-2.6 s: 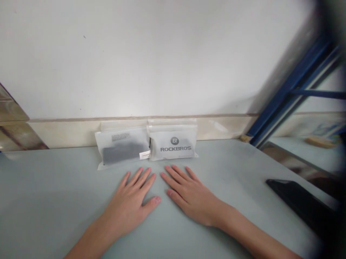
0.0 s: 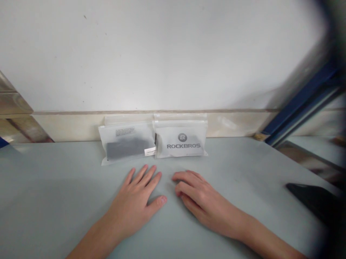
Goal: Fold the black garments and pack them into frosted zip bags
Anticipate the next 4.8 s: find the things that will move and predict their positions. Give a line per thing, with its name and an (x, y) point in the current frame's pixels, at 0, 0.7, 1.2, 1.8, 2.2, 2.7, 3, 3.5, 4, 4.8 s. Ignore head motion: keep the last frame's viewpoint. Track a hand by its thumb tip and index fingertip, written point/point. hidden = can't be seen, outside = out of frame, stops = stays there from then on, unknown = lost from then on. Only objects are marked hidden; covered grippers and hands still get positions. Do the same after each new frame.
right hand: (183, 194)/(178, 200) (179, 192)/(168, 174) (179, 193)/(169, 174) unknown

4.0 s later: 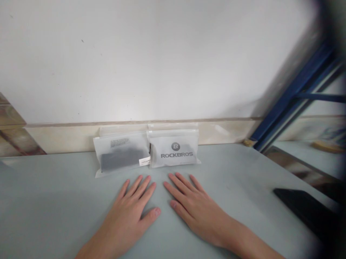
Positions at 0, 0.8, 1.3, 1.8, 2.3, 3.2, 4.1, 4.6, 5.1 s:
frosted ROCKBROS zip bag: (174, 149) (174, 149) (174, 149) (182, 154) (210, 184) (151, 181) (139, 209) (151, 232) (174, 221)
black garment: hidden hidden hidden hidden hidden hidden (150, 197) (153, 228) hidden

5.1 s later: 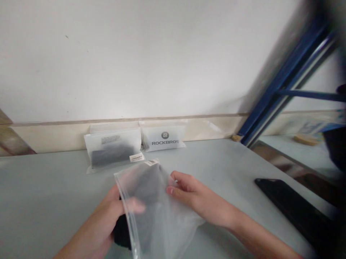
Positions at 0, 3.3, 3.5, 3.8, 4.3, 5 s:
frosted ROCKBROS zip bag: (157, 209) (221, 161) stops
black garment: hidden (145, 228) (151, 218) (140, 209) stops
frosted zip bag with printed text: (114, 150) (114, 150) (114, 150) (114, 150) (118, 157) (141, 195)
black garment: (112, 156) (112, 156) (112, 156) (112, 156) (112, 156) (126, 174)
right hand: (165, 187)/(171, 194) (205, 201)/(187, 193) (187, 171)/(183, 172) (174, 183)/(160, 173) (170, 192)/(160, 184) (116, 143)/(115, 138)

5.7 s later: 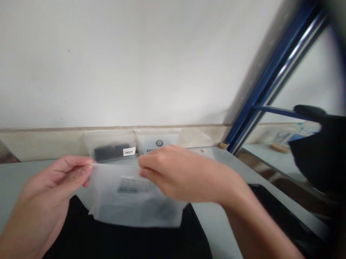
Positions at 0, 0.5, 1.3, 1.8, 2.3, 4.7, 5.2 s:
frosted zip bag with printed text: (135, 196) (133, 180) (119, 190) (108, 157) (147, 171) (204, 158) (204, 158)
left hand: (91, 166)/(89, 165) (99, 164)/(100, 155) (125, 201)/(133, 208) unknown
right hand: (143, 171)/(153, 179) (169, 166)/(174, 175) (166, 181)/(170, 193) (127, 161)/(111, 172) (167, 142)/(166, 154) unknown

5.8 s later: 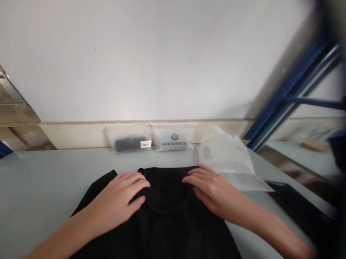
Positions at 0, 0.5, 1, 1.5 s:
black garment: (165, 219) (164, 196) stops
left hand: (139, 196)/(147, 190) (151, 208)/(157, 184) (153, 207)/(156, 186) (156, 207)/(156, 188)
right hand: (199, 184)/(181, 176) (174, 205)/(165, 185) (176, 205)/(165, 186) (155, 127)/(156, 122)

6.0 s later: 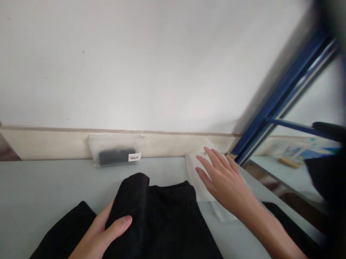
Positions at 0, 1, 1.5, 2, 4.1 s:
black garment: (130, 212) (145, 223) (142, 219) (156, 216) hidden
left hand: (128, 208)/(131, 195) (147, 248)/(126, 190) unknown
right hand: (198, 169)/(195, 161) outside/(148, 202) (178, 189)/(168, 184) (184, 184)/(181, 183) unknown

